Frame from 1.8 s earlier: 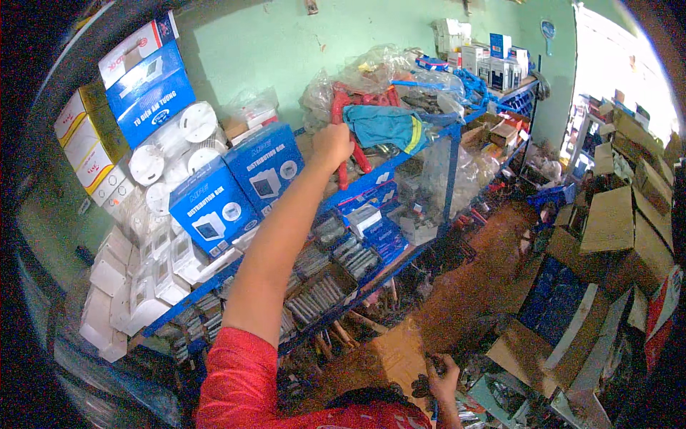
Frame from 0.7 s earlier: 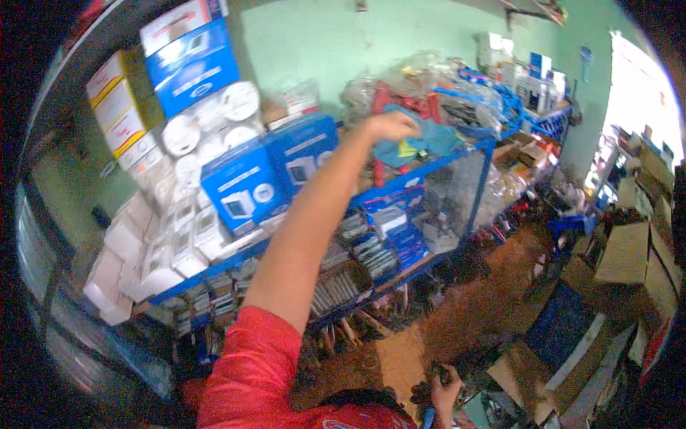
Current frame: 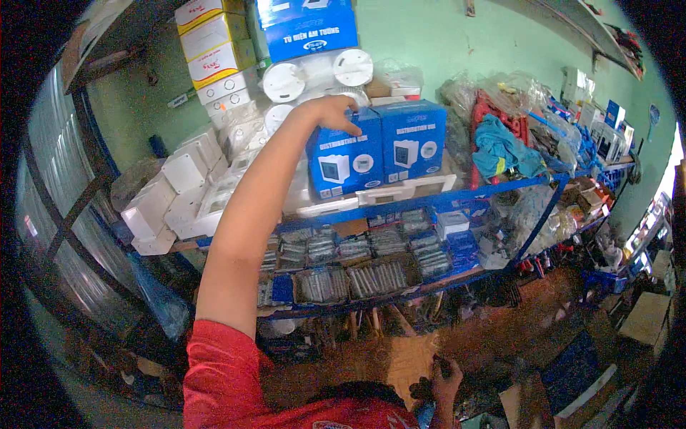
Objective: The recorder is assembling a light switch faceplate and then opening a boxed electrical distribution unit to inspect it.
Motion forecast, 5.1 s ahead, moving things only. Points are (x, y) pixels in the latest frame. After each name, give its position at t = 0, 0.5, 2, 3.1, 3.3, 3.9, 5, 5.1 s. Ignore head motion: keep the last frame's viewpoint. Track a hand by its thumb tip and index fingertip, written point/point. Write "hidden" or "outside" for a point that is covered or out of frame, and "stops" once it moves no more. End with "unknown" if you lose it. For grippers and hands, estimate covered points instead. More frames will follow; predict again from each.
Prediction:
blue cardboard distribution box carton: (345, 153) (344, 151) (275, 303) (268, 332) (270, 332) (276, 339) (279, 343) (287, 341)
left hand: (358, 135)/(356, 111) (346, 154)/(348, 105) (228, 301)/(236, 286) (214, 330)/(223, 302) (219, 330)/(227, 302) (225, 341)/(227, 317) (215, 343)/(213, 320) (223, 346)/(217, 327)
right hand: (438, 364)/(441, 359) (421, 365)/(425, 361) (370, 339)/(346, 306) (304, 373)/(310, 342) (304, 368)/(312, 337) (300, 379)/(314, 349) (305, 374)/(325, 350) (304, 376)/(325, 352)

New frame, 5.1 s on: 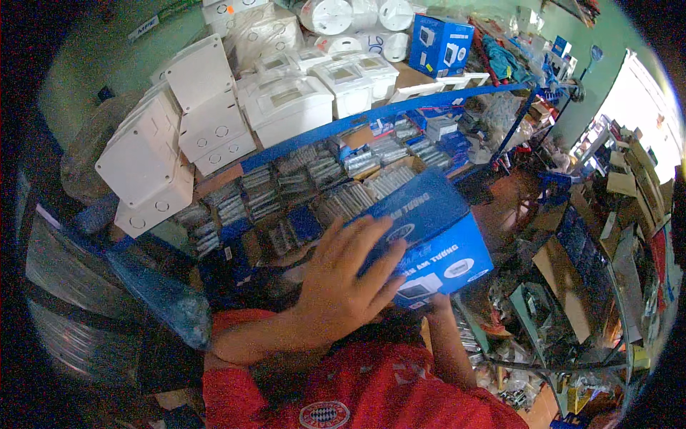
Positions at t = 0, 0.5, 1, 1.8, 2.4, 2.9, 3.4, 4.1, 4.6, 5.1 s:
blue cardboard distribution box carton: (423, 239) (420, 234) (423, 234) (423, 247) (419, 251) (426, 255) (419, 262) (413, 266) stops
white distribution unit in clear plastic bag: hidden hidden hidden hidden hidden (426, 257) (412, 268) (396, 270) (392, 259) (388, 255)
left hand: (390, 277)/(397, 243) (399, 274)/(404, 262) (406, 289)/(416, 268) (370, 272)/(379, 225) (363, 285)/(377, 224) (326, 212)/(340, 210) (339, 236)/(339, 222) (382, 293)/(382, 257) (341, 246)/(343, 238) (320, 227)/(320, 221)
right hand: (437, 277)/(423, 252) (430, 289)/(423, 262) (425, 291)/(419, 264) (430, 288)/(424, 276) (442, 285)/(433, 273) (440, 292)/(431, 279) (440, 294)/(430, 279) (440, 294)/(429, 279) (440, 287)/(428, 272) (437, 284)/(422, 268)

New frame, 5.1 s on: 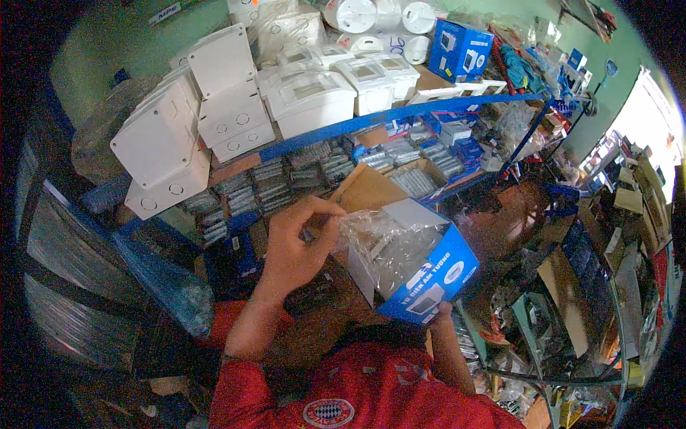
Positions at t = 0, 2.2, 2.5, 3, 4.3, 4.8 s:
blue cardboard distribution box carton: (416, 266) (423, 264) (419, 265) (402, 285) hidden hidden
white distribution unit in clear plastic bag: (399, 254) hidden hidden hidden (370, 260) (375, 260)
left hand: (336, 220)/(337, 214) (393, 261)/(399, 222) (387, 241)/(390, 208) (391, 246)/(397, 240) (330, 249)/(330, 236) (319, 223)/(316, 215)

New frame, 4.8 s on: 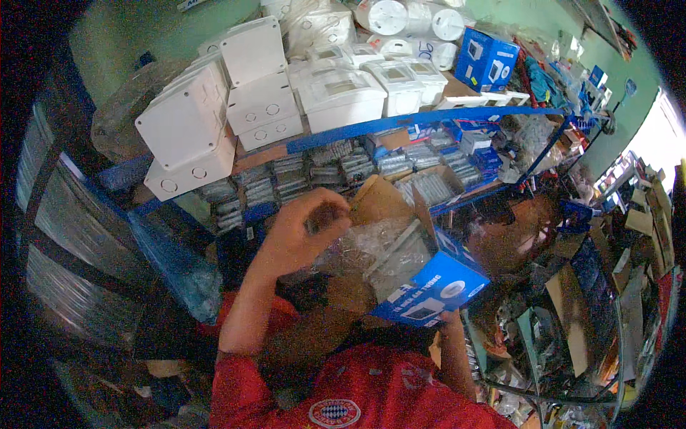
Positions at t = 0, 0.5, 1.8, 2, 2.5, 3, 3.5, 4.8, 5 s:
white distribution unit in clear plastic bag: (392, 258) (394, 260) (411, 259) (408, 256) (411, 252) (398, 255) (388, 263) (369, 271) (372, 272)
left hand: (341, 218)/(338, 211) (359, 258)/(367, 242) (360, 225)/(358, 215) (361, 223)/(357, 216) (353, 222)/(351, 213) (359, 215)/(356, 210) (360, 230)/(362, 223) (357, 210)/(355, 206) (362, 223)/(365, 214)

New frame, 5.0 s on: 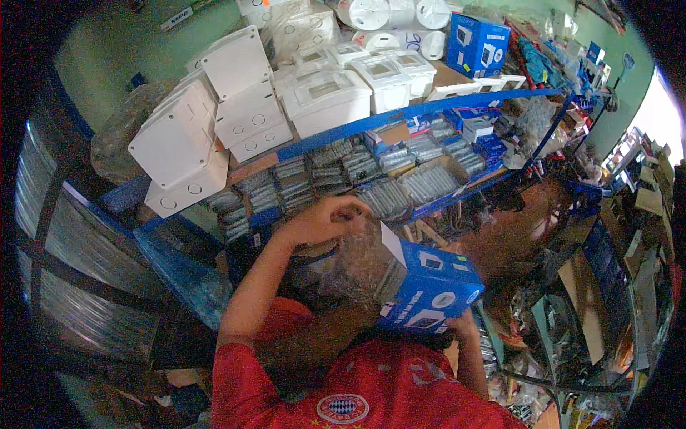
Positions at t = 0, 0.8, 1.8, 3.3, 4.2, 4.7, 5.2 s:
blue cardboard distribution box carton: (428, 284) (443, 279) (449, 272) (450, 259) (454, 261) (459, 268) (471, 273)
white distribution unit in clear plastic bag: (377, 271) (403, 256) (417, 243) (427, 229) (429, 228) (428, 234) (438, 244)
left hand: (361, 223)/(365, 214) (364, 213)/(362, 214) (356, 233)/(356, 234) (340, 224)/(340, 224) (338, 239)/(340, 240) (332, 245)/(329, 240) (335, 247)/(334, 244)
right hand: (441, 323)/(455, 288) (457, 313)/(461, 294) (462, 307)/(461, 286) (467, 290)/(459, 274) (468, 292)/(459, 278) (469, 302)/(466, 283) (480, 306)/(474, 282)

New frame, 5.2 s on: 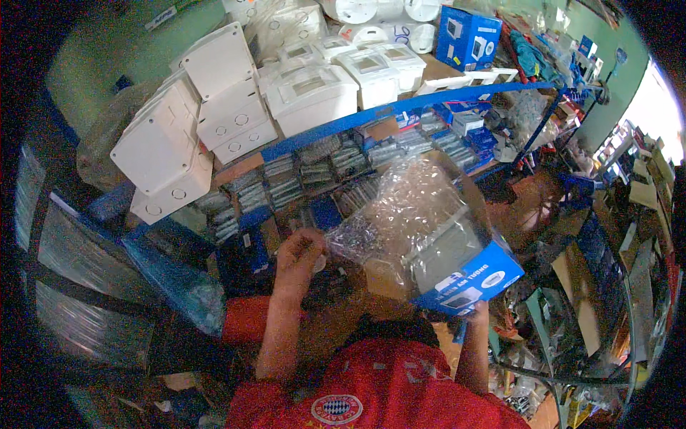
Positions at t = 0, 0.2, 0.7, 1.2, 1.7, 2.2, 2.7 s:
blue cardboard distribution box carton: (465, 269) (465, 267) (455, 269) (450, 269) (449, 269) (451, 268) (444, 265)
white distribution unit in clear plastic bag: (431, 241) (435, 242) (413, 262) (409, 266) (414, 259) (403, 248) (404, 236)
left hand: (326, 248)/(325, 244) (326, 241)/(328, 238) (355, 231)/(357, 221) (370, 208)/(367, 203) (353, 164)/(345, 179) (305, 106)/(306, 136) (334, 218)/(326, 176)
right hand: (475, 303)/(468, 278) (476, 301)/(467, 279) (462, 308)/(468, 285) (460, 314)/(466, 284) (462, 308)/(458, 283) (464, 302)/(458, 277) (455, 298)/(454, 276)

